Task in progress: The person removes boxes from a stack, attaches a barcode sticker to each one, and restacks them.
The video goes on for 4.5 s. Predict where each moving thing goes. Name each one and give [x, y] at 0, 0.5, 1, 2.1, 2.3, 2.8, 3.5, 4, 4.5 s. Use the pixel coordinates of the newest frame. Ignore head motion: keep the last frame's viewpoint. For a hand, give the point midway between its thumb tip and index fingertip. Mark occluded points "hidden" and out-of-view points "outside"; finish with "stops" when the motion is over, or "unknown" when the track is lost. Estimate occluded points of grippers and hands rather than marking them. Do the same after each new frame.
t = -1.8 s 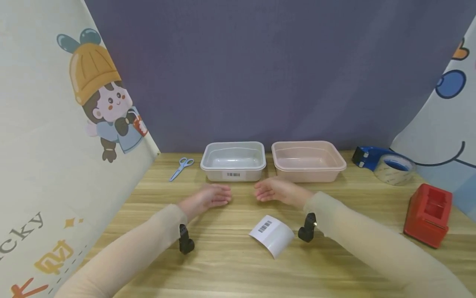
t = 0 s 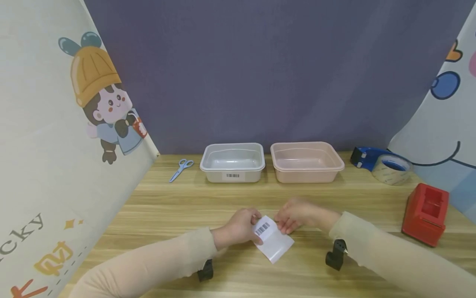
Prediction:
white barcode sticker: [263, 228] [261, 226] [263, 220] [266, 206] [266, 207] [268, 208] [270, 221] [274, 225] [274, 227]
white sticker backing paper: [273, 241] [271, 238] [272, 233] [272, 221] [272, 223] [273, 224] [283, 225] hidden hidden
left hand: [263, 233] [263, 233] [265, 230] [272, 216] [271, 217] [273, 218] [273, 208] [271, 212] [267, 217]
right hand: [278, 225] [276, 222] [277, 214] [279, 205] [279, 204] [280, 203] [276, 208] [275, 213] [276, 213]

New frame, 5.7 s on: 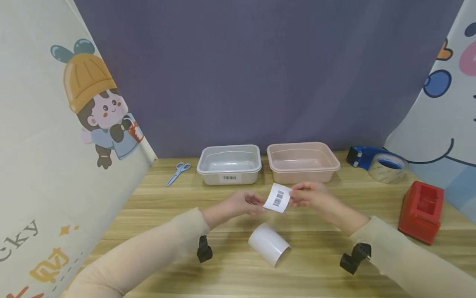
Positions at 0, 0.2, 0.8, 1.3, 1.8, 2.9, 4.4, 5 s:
white barcode sticker: [278, 198] [282, 190] [292, 176] [303, 170] [307, 176] [304, 179] stops
left hand: [268, 210] [273, 200] [282, 181] [294, 173] [298, 178] stops
right hand: [292, 194] [297, 188] [307, 183] [319, 170] [322, 177] [317, 178] [315, 177] [312, 180]

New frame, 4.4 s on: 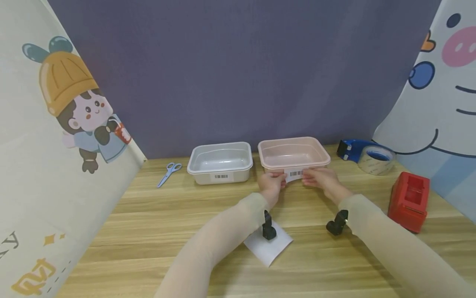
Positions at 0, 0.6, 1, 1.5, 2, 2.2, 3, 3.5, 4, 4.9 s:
left hand: [289, 175] [290, 176] [288, 176] [294, 178] [294, 177] [292, 178] [288, 179] [286, 176] [285, 175] [269, 167]
right hand: [306, 173] [303, 175] [302, 173] [301, 171] [307, 171] [307, 172] [312, 178] [316, 177] [315, 172] [323, 159]

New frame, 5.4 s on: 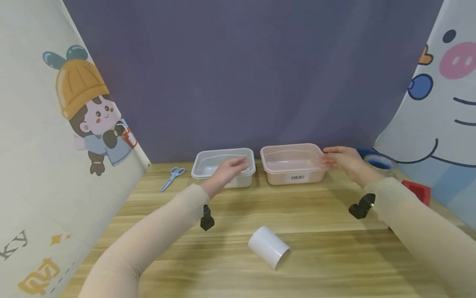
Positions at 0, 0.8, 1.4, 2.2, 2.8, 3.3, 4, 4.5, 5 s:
pink plastic box: [295, 164] [295, 164] [295, 164] [295, 165] [296, 163] [294, 153] [270, 143] [246, 142] [226, 148]
white barcode sticker: [297, 177] [297, 177] [297, 177] [297, 178] [297, 176] [293, 165] [269, 155] [246, 153] [227, 160]
left hand: [250, 161] [205, 159] [195, 167] [198, 174] stops
right hand: [327, 153] [331, 148] [331, 158] [329, 166] [334, 164] [333, 154] [309, 143] [284, 141] [262, 147]

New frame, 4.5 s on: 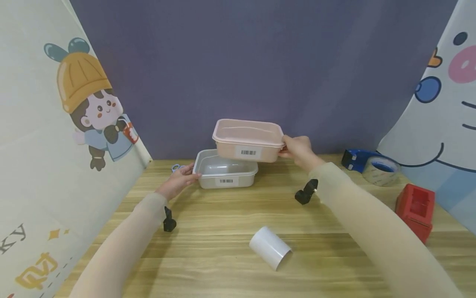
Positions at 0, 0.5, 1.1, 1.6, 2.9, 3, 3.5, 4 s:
pink plastic box: [248, 141] [228, 147] [223, 153] [225, 157] stops
white barcode sticker: [248, 152] [228, 159] [224, 167] [225, 172] hidden hidden hidden hidden
right hand: [287, 141] [265, 146] [258, 152] [259, 156] [257, 160] [257, 160] [257, 159] [262, 158]

